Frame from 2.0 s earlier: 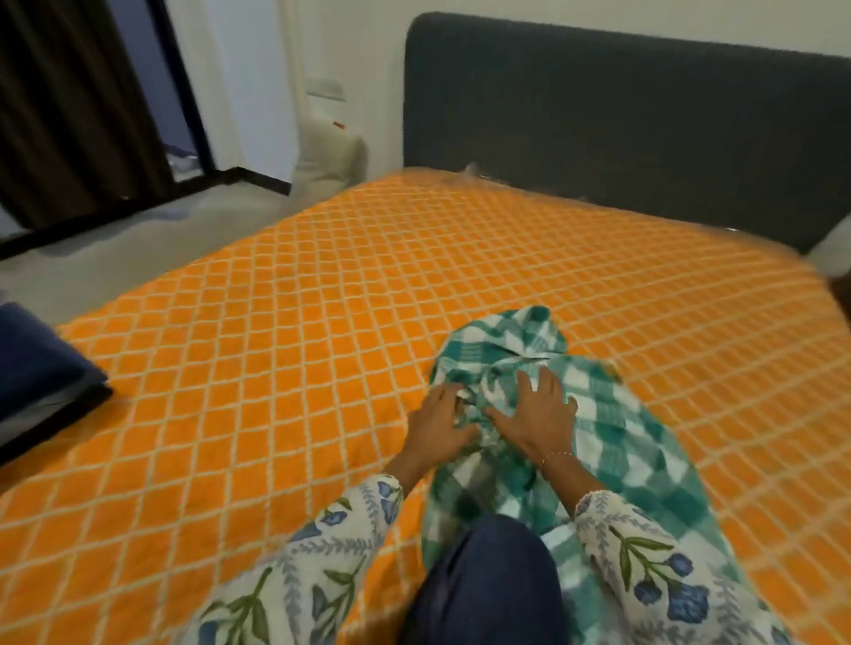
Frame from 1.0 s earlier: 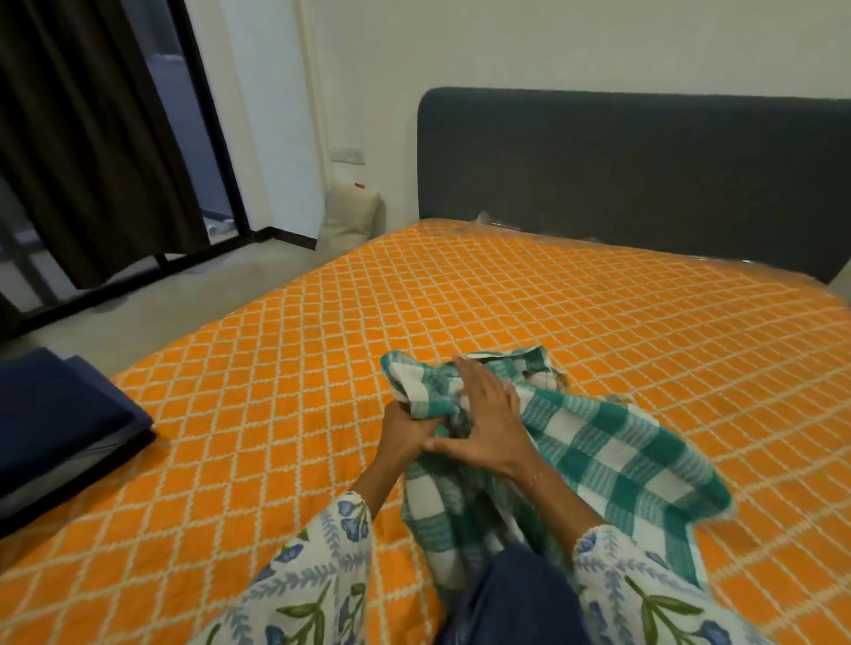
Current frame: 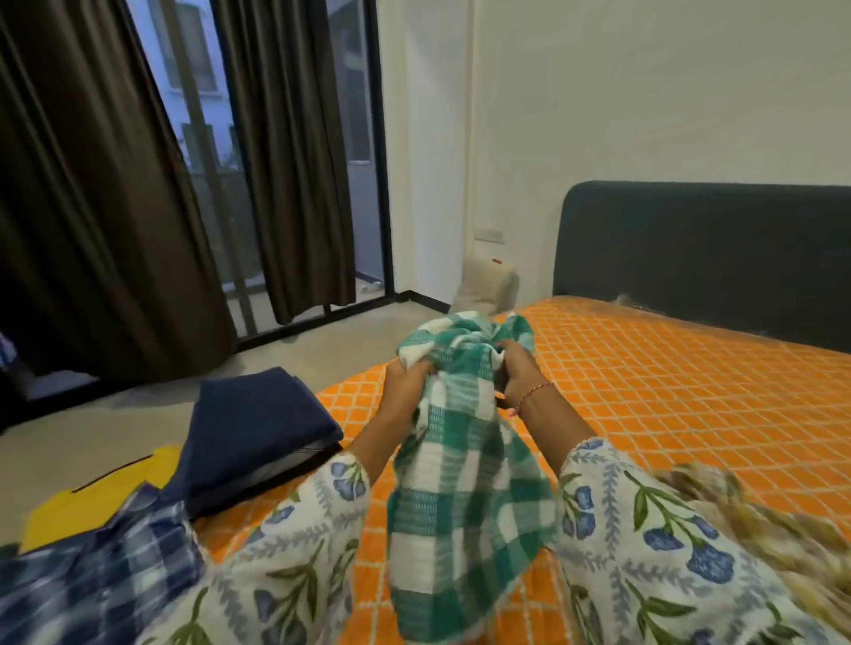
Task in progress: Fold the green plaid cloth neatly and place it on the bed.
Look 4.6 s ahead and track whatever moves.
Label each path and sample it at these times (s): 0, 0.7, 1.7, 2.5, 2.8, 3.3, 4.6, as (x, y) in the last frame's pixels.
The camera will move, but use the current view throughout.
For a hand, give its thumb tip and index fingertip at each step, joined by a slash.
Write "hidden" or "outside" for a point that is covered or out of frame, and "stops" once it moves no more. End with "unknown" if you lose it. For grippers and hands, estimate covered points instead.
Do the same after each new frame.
green and white plaid cloth: (463, 465) (447, 434) (461, 438) (470, 424) (461, 422) (454, 425) (465, 416)
left hand: (435, 366)/(435, 353) (459, 322)/(423, 285) (398, 293)/(397, 299) (360, 291)/(356, 292) (318, 308)/(333, 320) (323, 300)/(302, 329) (348, 244)/(355, 248)
right hand: (490, 339)/(493, 347) (466, 309)/(457, 313) (481, 275)/(468, 284) (564, 265)/(559, 284) (577, 266)/(569, 287) (570, 271)/(560, 288) (593, 324)/(591, 331)

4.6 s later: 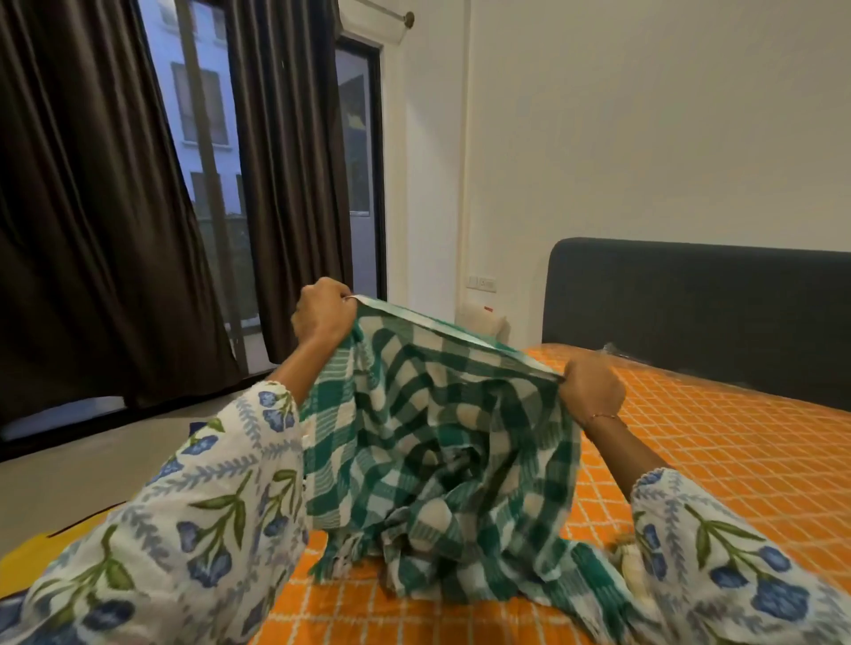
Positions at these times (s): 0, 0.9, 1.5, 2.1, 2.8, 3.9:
green and white plaid cloth: (449, 459) (446, 473) (420, 454) (429, 458) (447, 429) (479, 517)
left hand: (346, 295)/(351, 299) (414, 303)/(425, 302) (319, 279)/(328, 273) (447, 342)/(454, 323) (355, 290)/(361, 303) (444, 353)/(447, 347)
right hand: (570, 372)/(568, 379) (443, 337)/(447, 334) (520, 406)/(521, 428) (451, 319)/(457, 322) (528, 349)/(544, 362) (478, 405)/(473, 410)

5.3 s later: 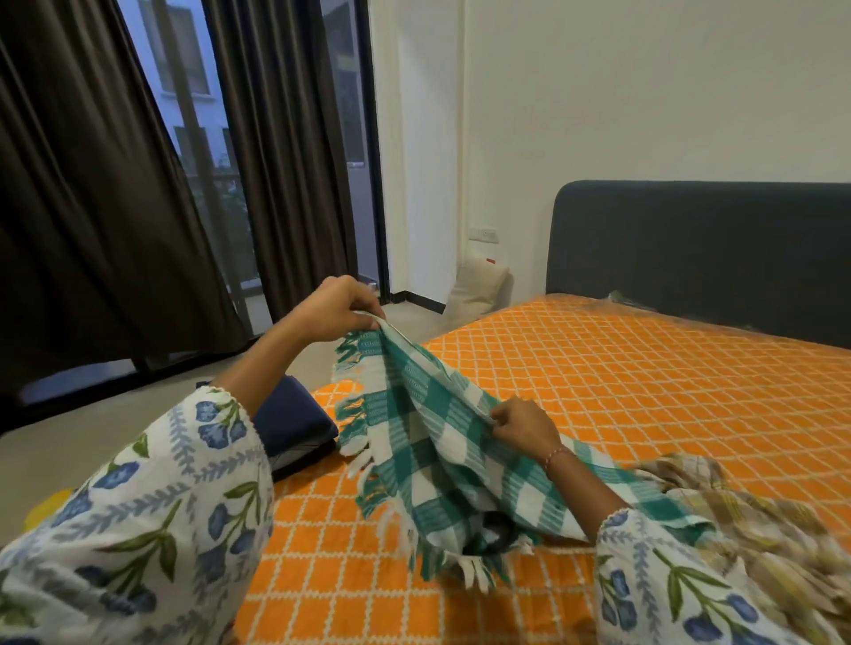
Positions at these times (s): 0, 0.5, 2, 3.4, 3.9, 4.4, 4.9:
green and white plaid cloth: (452, 459) (445, 450) (484, 325) (479, 330) (443, 300) (496, 381) (469, 424)
left hand: (378, 323)/(384, 321) (353, 314)/(362, 313) (466, 192)/(473, 190) (361, 208)/(366, 211) (380, 90)/(388, 89) (426, 251)/(408, 251) (471, 296)/(461, 297)
right hand: (502, 431)/(498, 441) (500, 458)/(491, 460) (514, 159)/(506, 164) (616, 167)/(600, 189) (477, 68)/(465, 110) (602, 276)/(604, 277) (486, 293)/(486, 306)

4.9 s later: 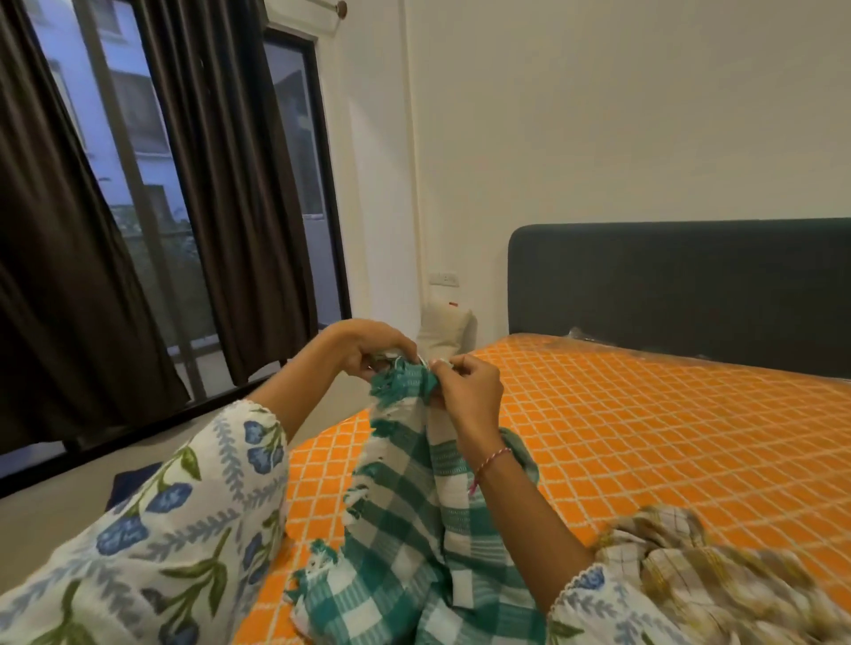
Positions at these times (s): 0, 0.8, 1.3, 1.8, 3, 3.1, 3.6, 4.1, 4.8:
green and white plaid cloth: (419, 519) (395, 537) (407, 550) (395, 506) (415, 375) (413, 384) (399, 393) (373, 308) (401, 615)
left hand: (414, 365)/(404, 366) (419, 333)/(407, 363) (364, 372)/(375, 373) (292, 362)/(305, 364) (283, 242)/(282, 237) (269, 234)/(265, 240) (295, 287)/(314, 291) (263, 225)/(280, 214) outside
right hand: (429, 362)/(430, 377) (401, 357)/(390, 353) (441, 426)/(441, 401) (516, 387)/(538, 372) (553, 185)/(533, 196) (528, 198)/(523, 205) (478, 260)/(474, 270) (481, 205)/(473, 199) outside

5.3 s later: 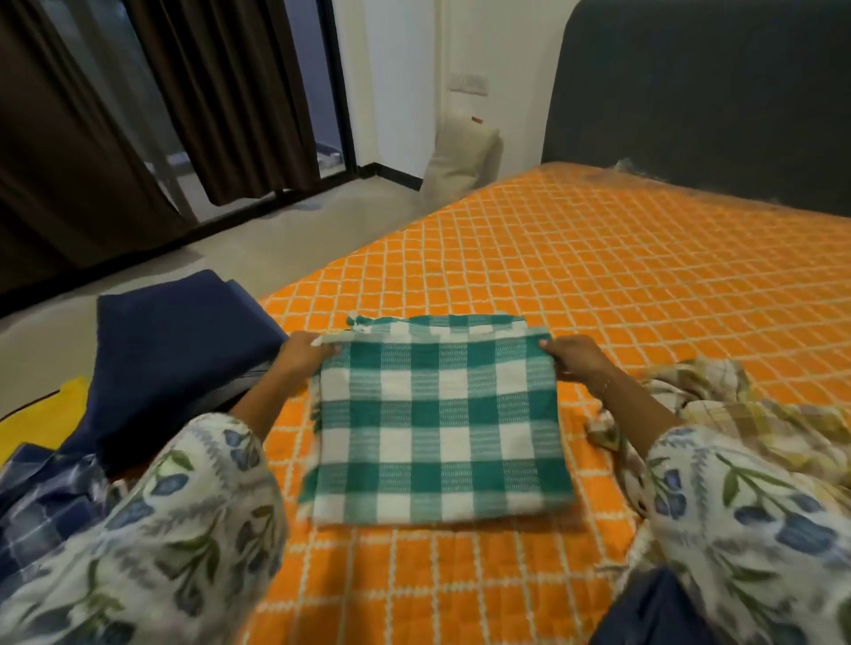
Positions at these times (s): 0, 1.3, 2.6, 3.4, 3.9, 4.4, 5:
green and white plaid cloth: (436, 420) (444, 508) (433, 523) (431, 472) (440, 484) (433, 481) (432, 490)
left hand: (336, 348)/(334, 357) (373, 441)/(366, 425) (352, 406)/(353, 400) (316, 353)/(322, 353) (383, 428)/(386, 394) (391, 410)/(371, 384) (344, 442)/(345, 433)
right hand: (543, 346)/(547, 359) (514, 408)/(541, 410) (534, 432)/(512, 431) (526, 357)/(516, 355) (475, 403)/(462, 378) (444, 392)/(462, 371) (517, 423)/(518, 418)

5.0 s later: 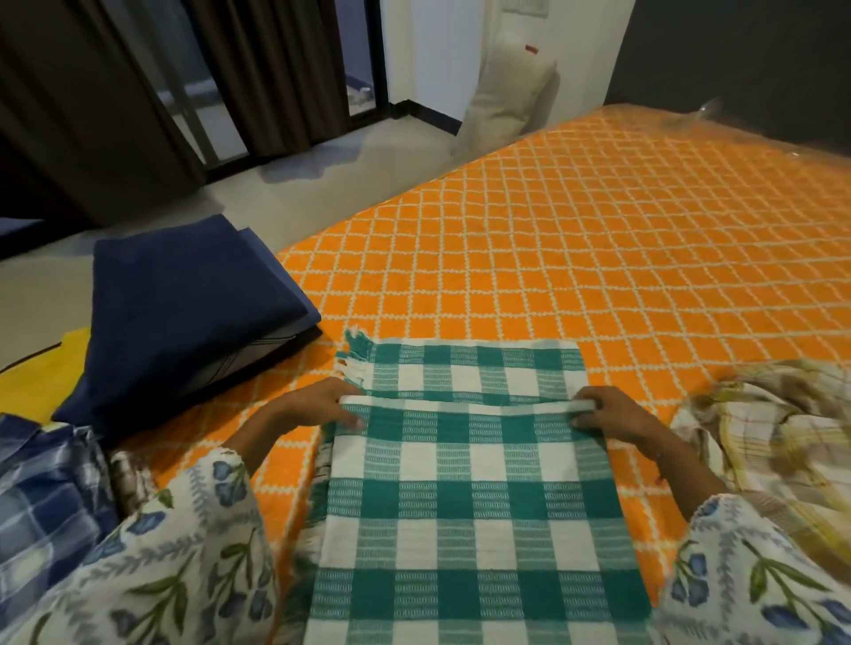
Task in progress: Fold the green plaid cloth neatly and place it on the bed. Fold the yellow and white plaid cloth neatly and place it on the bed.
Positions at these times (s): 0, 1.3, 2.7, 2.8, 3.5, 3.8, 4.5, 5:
green and white plaid cloth: (468, 492) (462, 468) (458, 442) (455, 441) (354, 426) (331, 421) stops
yellow and white plaid cloth: (778, 459) (778, 459) (778, 459) (778, 459) (778, 459) (778, 459) outside outside
left hand: (370, 430)/(371, 416) (392, 602)/(370, 536) (359, 425)/(312, 437) (349, 419)/(329, 433) (235, 481)/(207, 439) (422, 469)/(406, 415) (801, 562)/(755, 480) (678, 371)/(656, 338)
right hand: (573, 422)/(575, 417) (500, 605)/(536, 522) (560, 410)/(592, 421) (554, 403)/(577, 419) (448, 348)/(458, 339) (544, 418)/(554, 394) outside (747, 352)/(758, 334)

